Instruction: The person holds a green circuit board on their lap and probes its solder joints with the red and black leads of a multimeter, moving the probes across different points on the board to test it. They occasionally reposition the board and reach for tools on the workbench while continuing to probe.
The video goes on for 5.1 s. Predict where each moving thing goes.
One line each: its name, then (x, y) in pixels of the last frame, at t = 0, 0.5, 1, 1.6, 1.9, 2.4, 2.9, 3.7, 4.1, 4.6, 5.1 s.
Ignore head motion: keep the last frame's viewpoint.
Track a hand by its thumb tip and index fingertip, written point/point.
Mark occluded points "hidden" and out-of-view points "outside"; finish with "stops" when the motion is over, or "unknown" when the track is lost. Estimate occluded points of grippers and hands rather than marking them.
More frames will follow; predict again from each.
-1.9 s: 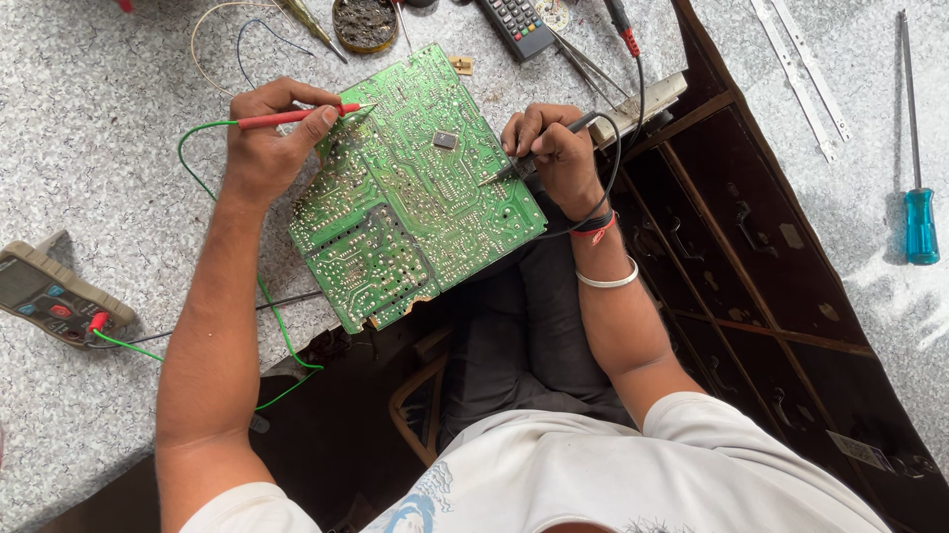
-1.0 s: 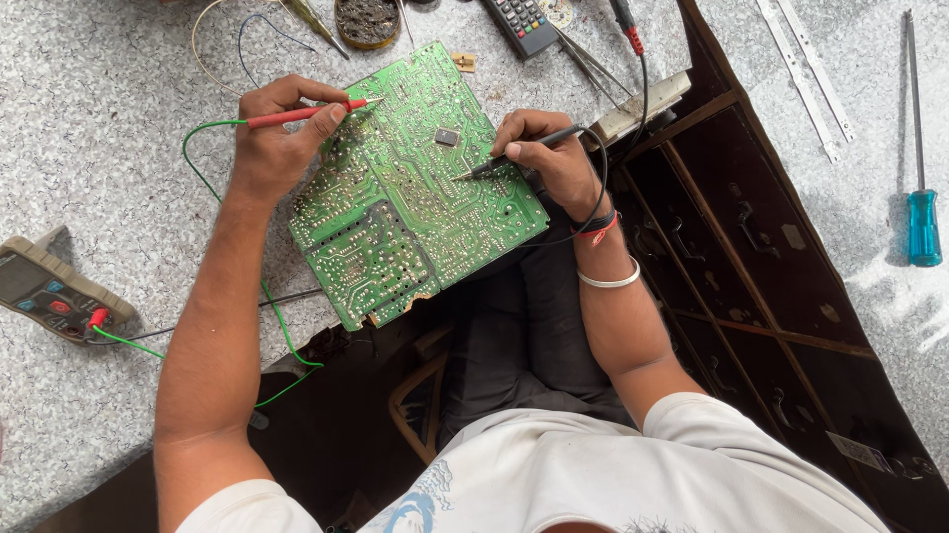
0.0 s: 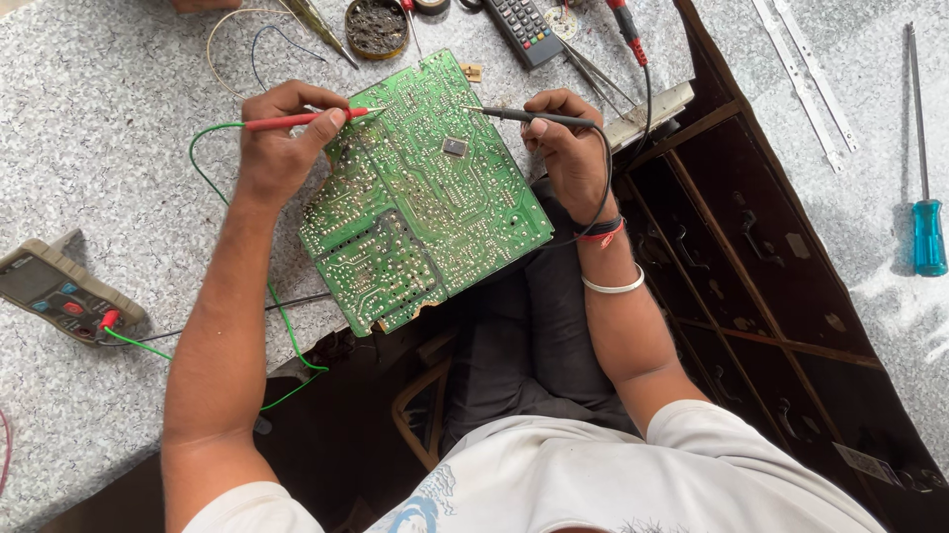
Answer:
black multimeter probe: (531, 117) (535, 140) (533, 136) (543, 103) (553, 91) (560, 90) (553, 93) (549, 102) (548, 111) stops
right hand: (535, 125)/(532, 109) (525, 150)/(532, 135) (528, 144)/(526, 128) (540, 113)/(535, 96) (551, 101)/(550, 77) (550, 106)/(562, 47) (540, 109)/(541, 66) (540, 117)/(536, 80) (549, 120)/(539, 105) (544, 119)/(530, 104) (544, 116)/(536, 99)

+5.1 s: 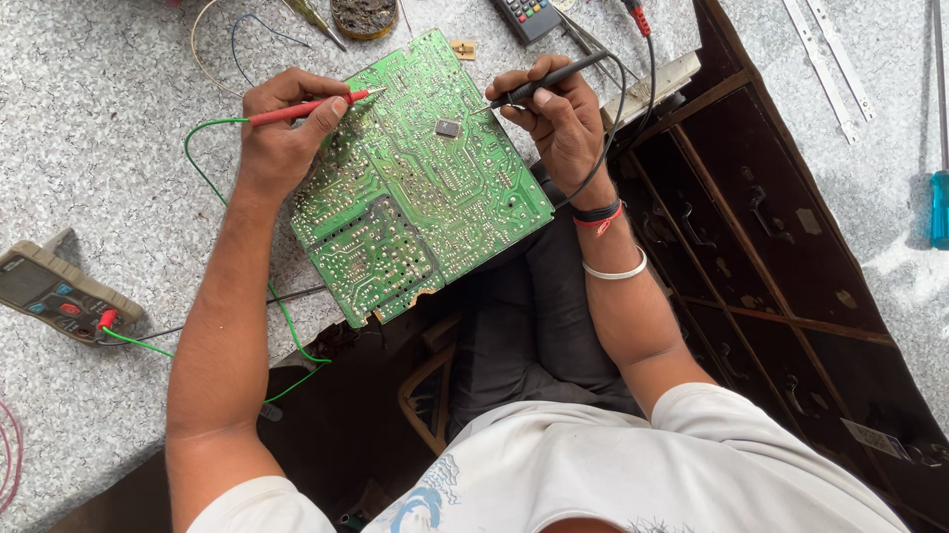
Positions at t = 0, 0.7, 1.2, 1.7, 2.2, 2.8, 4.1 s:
red multimeter probe: (311, 107) (311, 108) (309, 107) (316, 102) (320, 99) (318, 102) (273, 113)
black multimeter probe: (543, 83) (538, 84) (540, 85) (543, 83) (543, 82) (542, 84) (502, 95)
left hand: (345, 105)/(342, 95) (343, 103)/(342, 96) (341, 103)/(340, 96) (348, 99)/(346, 92) (350, 96)/(349, 88) (348, 100)/(347, 90) (301, 112)/(294, 100)
right hand: (543, 91)/(534, 74) (539, 93)/(530, 69) (540, 98)/(532, 74) (531, 87)/(530, 75) (531, 85)/(528, 77) (528, 88)/(523, 79) (486, 105)/(472, 98)

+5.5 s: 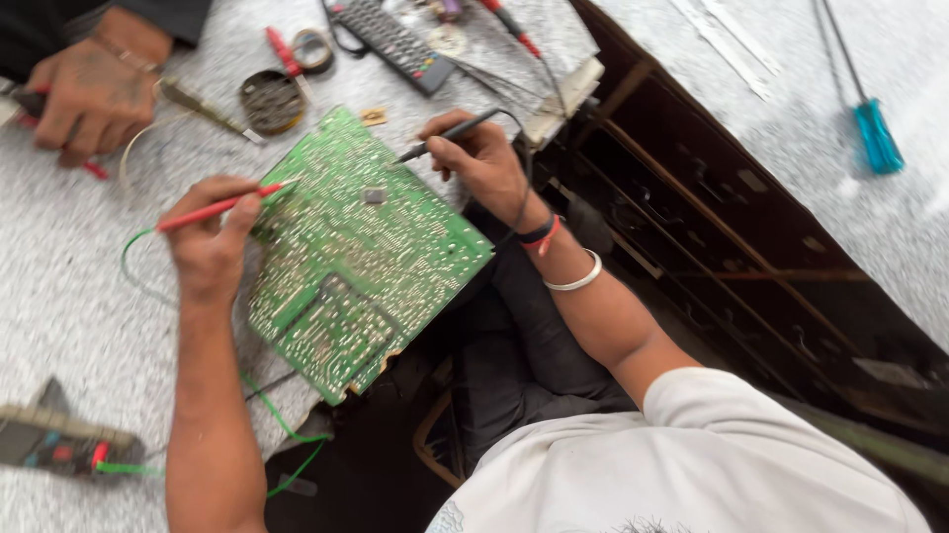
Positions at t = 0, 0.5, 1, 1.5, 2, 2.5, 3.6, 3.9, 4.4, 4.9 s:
red multimeter probe: (225, 206) (268, 206) (273, 198) (298, 205) (304, 203) (305, 210) (301, 208) (288, 208) (276, 209) (264, 189)
black multimeter probe: (446, 136) (408, 166) (409, 158) (379, 207) (390, 201) (391, 203) (378, 213) (399, 164) (444, 102) (447, 77)
left hand: (256, 200)/(249, 189) (293, 199)/(291, 176) (299, 193)/(297, 174) (331, 216)/(328, 190) (341, 222)/(332, 202) (342, 231)/(335, 209) (338, 230)/(332, 205) (319, 216)/(319, 192) (303, 204)/(311, 181) (286, 180)/(292, 162)
right hand: (434, 143)/(426, 138) (422, 180)/(407, 161) (427, 172)/(408, 152) (409, 216)/(375, 191) (451, 165)/(429, 117) (816, 400)/(883, 443) (393, 236)/(378, 204) (380, 178)/(381, 166) (448, 87)/(414, 50) (467, 38)/(438, 70)

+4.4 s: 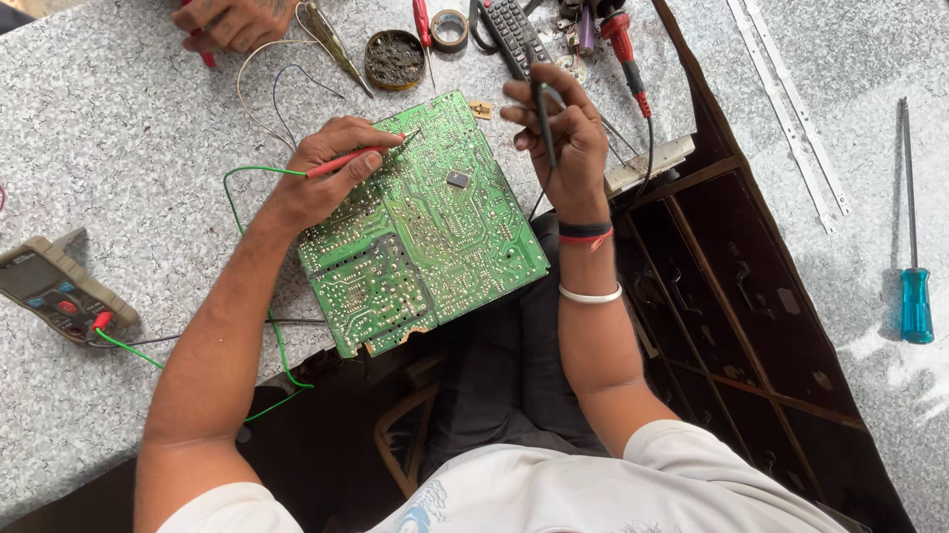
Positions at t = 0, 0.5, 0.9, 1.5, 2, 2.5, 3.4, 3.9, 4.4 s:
red multimeter probe: (356, 157) (348, 134) (347, 122) (346, 101) (338, 113) (334, 131) (333, 112) hidden hidden
black multimeter probe: (543, 121) (555, 100) (540, 111) (565, 121) (554, 164) (515, 176) (529, 162) (557, 134) (583, 109)
left hand: (382, 162)/(397, 144) (372, 135)/(383, 120) (371, 122)/(384, 111) (371, 93)/(385, 81) (360, 110)/(373, 100) (352, 126)/(369, 120) (345, 109)/(356, 103) unknown
right hand: (553, 110)/(537, 65) (588, 74)/(550, 91) (556, 88)/(508, 91) (575, 104)/(532, 91) (534, 151)/(512, 146) (492, 172)/(475, 161) (503, 154)/(502, 139) (595, 77)/(576, 96) (540, 82)/(525, 94)

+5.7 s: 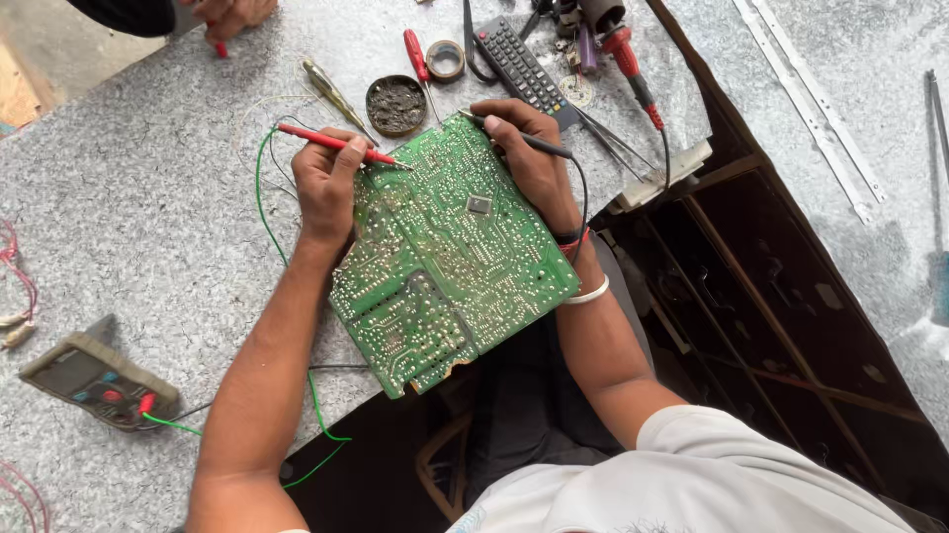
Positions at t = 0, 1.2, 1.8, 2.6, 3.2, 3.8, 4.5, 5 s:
green circuit board: (448, 255) (443, 256) (442, 257) (456, 242) (456, 248) (446, 256) (423, 261) (428, 266)
red multimeter probe: (340, 145) (335, 148) (334, 149) (358, 136) (353, 139) (338, 147) (307, 150) (311, 153)
left hand: (357, 141)/(364, 146) (352, 142)/(360, 151) (352, 145)/(359, 152) (374, 132)/(383, 143) (370, 135)/(377, 142) (354, 143)/(363, 149) (322, 144)/(330, 156) (325, 147)/(332, 160)
right hand: (491, 122)/(474, 111) (490, 126)/(475, 114) (499, 116)/(476, 114) (501, 113)/(488, 104) (493, 127)/(488, 109) (485, 130)/(478, 120) (465, 134)/(458, 123) (475, 140)/(467, 129)

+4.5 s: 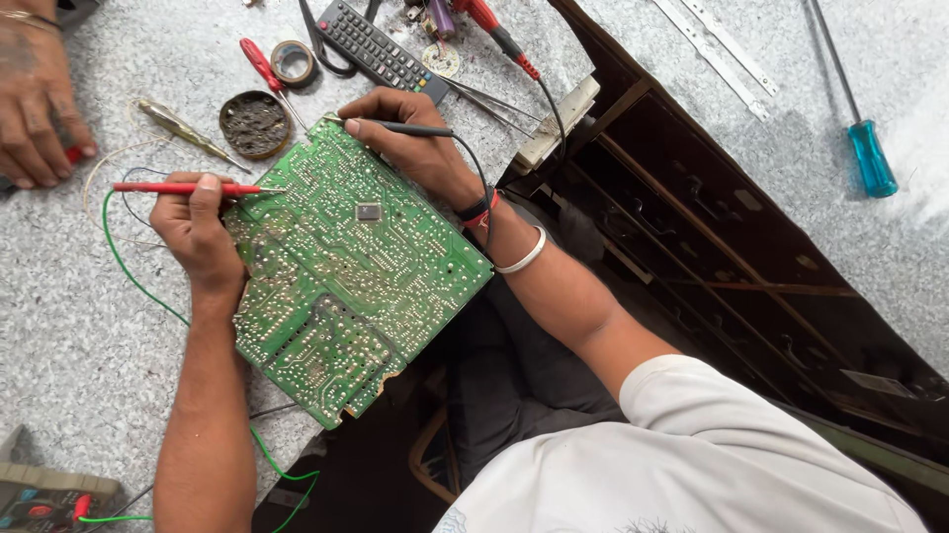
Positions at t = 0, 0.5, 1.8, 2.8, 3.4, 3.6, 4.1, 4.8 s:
green circuit board: (353, 269) (358, 273) (370, 258) (367, 258) (368, 257) (370, 256) (377, 251) (383, 243)
red multimeter probe: (193, 188) (198, 190) (218, 176) (181, 182) (173, 186) (170, 187) (198, 155) (203, 144)
black multimeter probe: (397, 127) (407, 132) (412, 127) (416, 130) (416, 129) (419, 130) (423, 123) (426, 114)
left hand: (207, 177)/(222, 188) (211, 180)/(225, 191) (234, 165)/(248, 176) (195, 167)/(201, 164) (184, 172)/(192, 167) (182, 174)/(193, 166) (207, 148)/(219, 146) (219, 140)/(238, 142)
right hand: (350, 129)/(342, 119) (361, 134)/(352, 123) (363, 131)/(349, 112) (366, 131)/(353, 112) (365, 133)/(353, 111) (367, 134)/(353, 112) (368, 126)/(355, 108) (374, 121)/(363, 107)

